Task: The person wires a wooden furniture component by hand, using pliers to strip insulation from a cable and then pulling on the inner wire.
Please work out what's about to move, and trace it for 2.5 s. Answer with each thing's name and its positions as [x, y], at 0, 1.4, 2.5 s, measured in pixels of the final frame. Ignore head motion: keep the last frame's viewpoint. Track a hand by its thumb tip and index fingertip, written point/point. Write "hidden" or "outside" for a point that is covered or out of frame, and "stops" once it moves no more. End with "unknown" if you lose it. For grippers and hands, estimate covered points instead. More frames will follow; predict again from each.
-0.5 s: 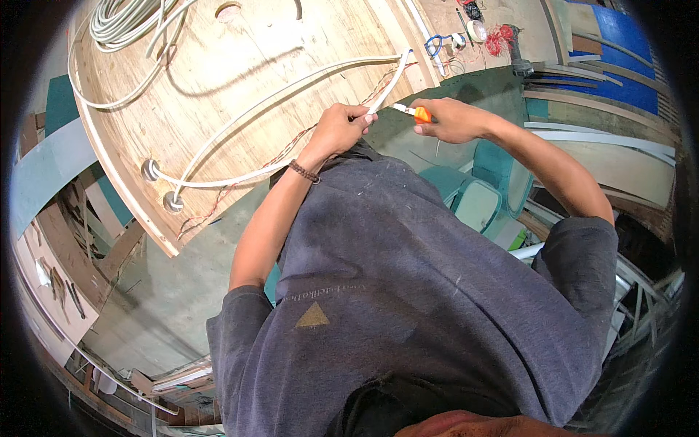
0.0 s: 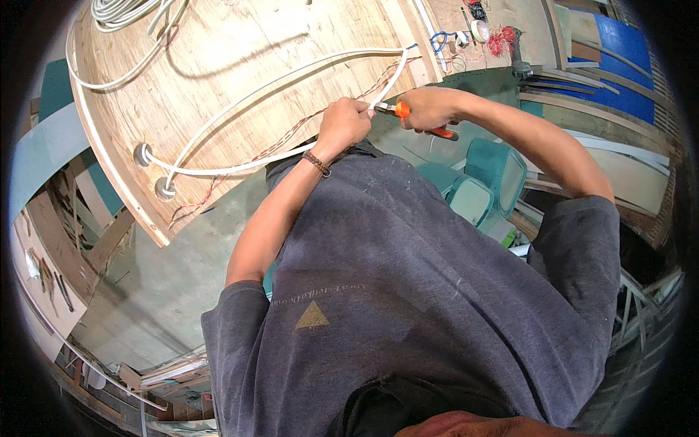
white sheathed cable: [379, 98] [370, 95] [358, 73]
left hand: [372, 113]/[368, 111] [365, 114]/[360, 116] [358, 103]/[344, 116]
right hand: [411, 125]/[417, 122] [396, 128]/[406, 128] [390, 26]/[343, 19]

